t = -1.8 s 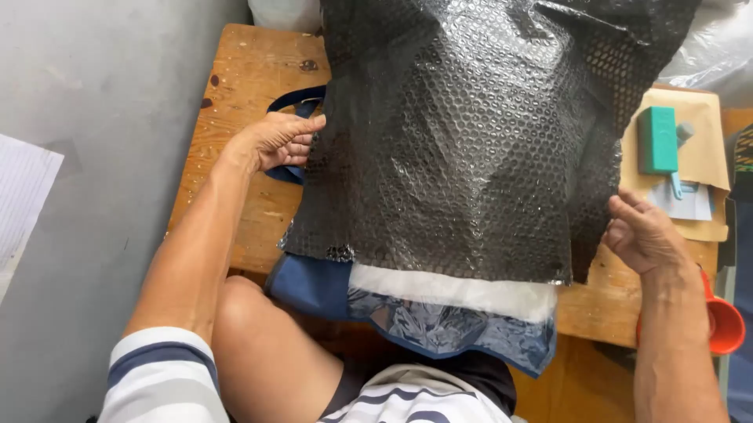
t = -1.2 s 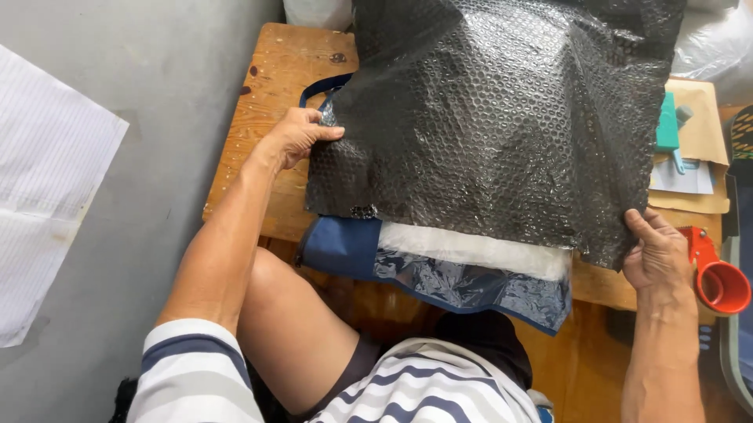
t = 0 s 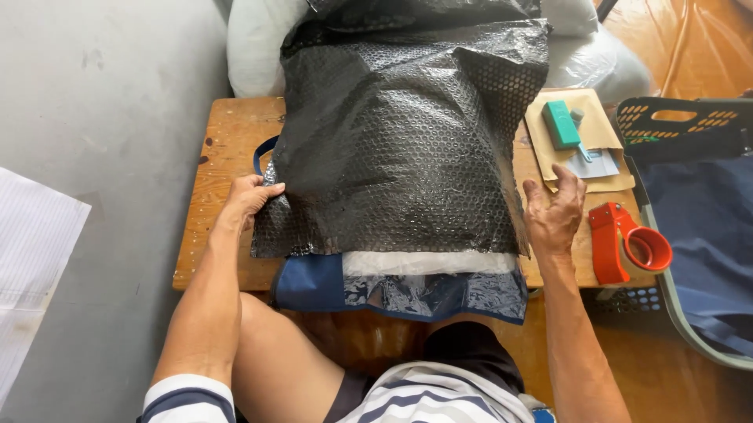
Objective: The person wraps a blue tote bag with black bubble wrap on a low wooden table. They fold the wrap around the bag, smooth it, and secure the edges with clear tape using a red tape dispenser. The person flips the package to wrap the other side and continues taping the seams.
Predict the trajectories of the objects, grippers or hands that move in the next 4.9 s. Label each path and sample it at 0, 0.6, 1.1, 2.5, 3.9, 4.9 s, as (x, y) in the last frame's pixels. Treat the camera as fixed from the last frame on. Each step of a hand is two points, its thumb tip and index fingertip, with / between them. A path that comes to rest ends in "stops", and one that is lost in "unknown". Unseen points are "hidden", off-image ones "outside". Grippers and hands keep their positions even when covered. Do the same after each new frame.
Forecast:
black bubble wrap sheet: (406, 123) (394, 132) (409, 128) (407, 104) (395, 109) (390, 108)
left hand: (286, 186)/(275, 183) (296, 200)/(284, 196) (322, 140)/(293, 111) (425, 212)/(408, 150) stops
right hand: (529, 176)/(555, 165) (414, 209)/(430, 165) (408, 203)/(426, 162) (397, 85)/(421, 63) (409, 47)/(430, 48) (406, 39)/(423, 43)

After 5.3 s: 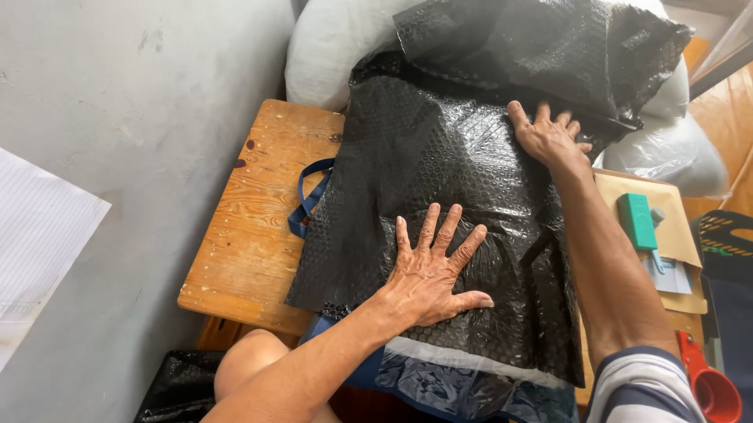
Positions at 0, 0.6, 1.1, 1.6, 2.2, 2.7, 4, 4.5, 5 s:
black bubble wrap sheet: (461, 170) (479, 175) (502, 183) (507, 186) (499, 195) (476, 213) (471, 214) (482, 210) (487, 218)
left hand: (492, 302)/(484, 227) (487, 305)/(486, 231) (487, 304)/(486, 231) (485, 301)/(485, 232) (488, 303)/(487, 231) (483, 303)/(483, 234) (476, 301)/(479, 233) (481, 304)/(485, 233) (480, 306)/(485, 235)
right hand: (514, 101)/(544, 103) (496, 238)/(538, 195) (543, 233)/(571, 215) (575, 264)/(562, 256) (556, 285)/(579, 245) (456, 314)/(481, 269) (592, 411)/(569, 355) (592, 370)/(602, 351) (548, 401)/(571, 361)

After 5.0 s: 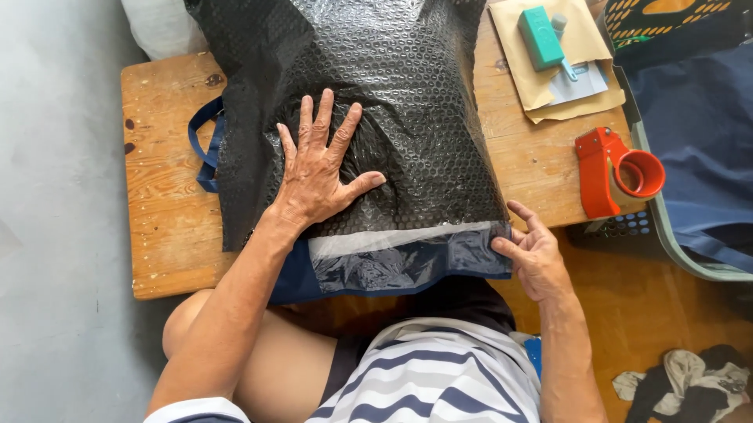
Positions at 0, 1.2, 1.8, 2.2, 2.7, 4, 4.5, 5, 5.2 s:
black bubble wrap sheet: (353, 88) (357, 96) (351, 63) (358, 69) (359, 79) (357, 73) (357, 94) stops
red tape dispenser: (614, 173) (614, 173) (614, 173) (614, 173) (614, 173) (617, 166) (627, 260) (499, 311) (474, 317)
left hand: (385, 179)/(361, 107) (393, 199)/(359, 110) (391, 201)/(360, 109) (340, 149)/(306, 97) (304, 142)/(253, 76) (398, 212)/(383, 134) (402, 182)/(373, 115) (385, 243)/(465, 238) (395, 237)/(471, 244)
right hand: (494, 242)/(510, 200) (524, 188)/(557, 168) (383, 203)/(396, 149) (383, 205)/(398, 150) (386, 205)/(400, 152) (587, 177)/(624, 180) (640, 273)/(631, 258) (521, 331)/(501, 297) (495, 336)/(481, 319)

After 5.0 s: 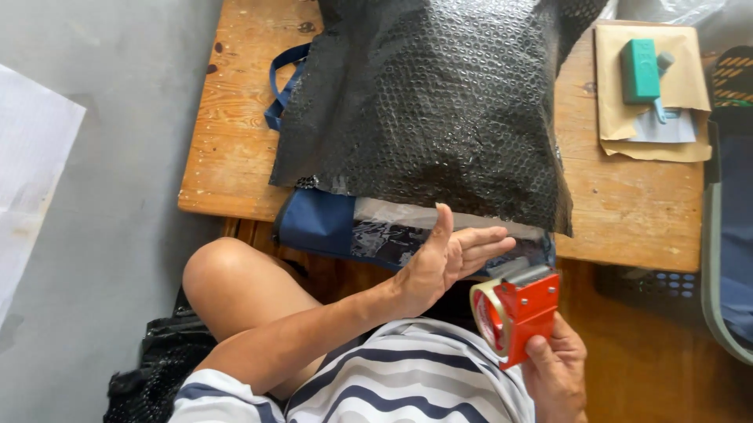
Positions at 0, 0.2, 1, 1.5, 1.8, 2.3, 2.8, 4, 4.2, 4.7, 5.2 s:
red tape dispenser: (520, 314) (492, 313) (490, 295) (481, 291) (479, 303) (480, 303) (476, 301) (485, 319) (522, 308) (674, 204) (680, 202)
left hand: (436, 210)/(508, 234) (447, 207)/(514, 241) (483, 241)/(488, 215) (473, 228)/(477, 209) (470, 229)/(472, 211) (420, 208)/(470, 207) (409, 201)/(475, 205) (494, 297)/(517, 261) (499, 327)/(543, 312) (459, 246)/(486, 189) (429, 222)/(490, 186)
right hand: (536, 340)/(523, 304) (507, 338)/(496, 321) (499, 321)/(491, 302) (456, 325)/(477, 303) (453, 337)/(476, 323) (452, 333)/(469, 318) (449, 330)/(469, 320) (457, 337)/(469, 326) (494, 325)/(506, 307) (637, 210)/(669, 223) (546, 226)/(542, 217)

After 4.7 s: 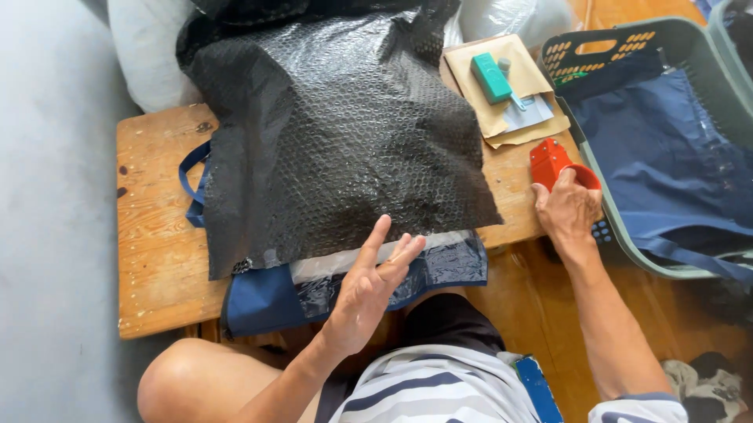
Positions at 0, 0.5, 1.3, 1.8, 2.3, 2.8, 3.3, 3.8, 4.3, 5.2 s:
black bubble wrap sheet: (339, 118) (339, 118) (339, 118) (339, 118) (339, 118) (321, 125) (325, 127) stops
piece of clear tape: hidden (428, 240) (420, 272) (424, 273) (430, 289) (396, 258) (376, 265) (372, 243) stops
left hand: (366, 279)/(385, 219) (335, 268)/(387, 215) (409, 343)/(399, 239) (427, 368)/(405, 250) (424, 342)/(387, 231) (359, 228)/(373, 220) (361, 242)/(374, 216) (358, 250)/(381, 214) (358, 251)/(382, 215) (369, 234)/(380, 216)
right hand: (535, 185)/(562, 186) (455, 229)/(449, 223) (432, 263)/(429, 261) (437, 280)/(442, 275) (445, 298)/(454, 301) (403, 261)/(414, 248) (384, 257)/(396, 221) (380, 241)/(395, 218) (382, 236)/(401, 212) (377, 234)/(396, 211)

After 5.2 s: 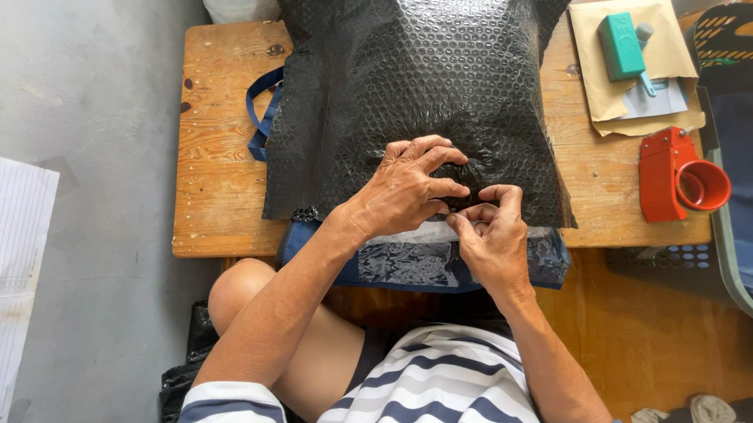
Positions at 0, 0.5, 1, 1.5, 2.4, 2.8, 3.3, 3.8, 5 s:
black bubble wrap sheet: (418, 85) (419, 84) (424, 86) (425, 83) (423, 82) (424, 81) (426, 81) (434, 47) (431, 41)
left hand: (445, 213)/(464, 197) (445, 212)/(465, 198) (447, 200)/(470, 197) (445, 201)/(467, 197) (436, 214)/(469, 196) (429, 214)/(469, 195) (427, 216)/(469, 196) (447, 177)/(441, 123) (443, 80)/(426, 27)
right hand: (454, 216)/(480, 194) (462, 216)/(494, 213) (444, 209)/(492, 187) (434, 232)/(495, 193) (443, 213)/(502, 178) (440, 207)/(500, 176) (442, 229)/(504, 178) (431, 225)/(470, 147) (450, 79)/(472, 30)

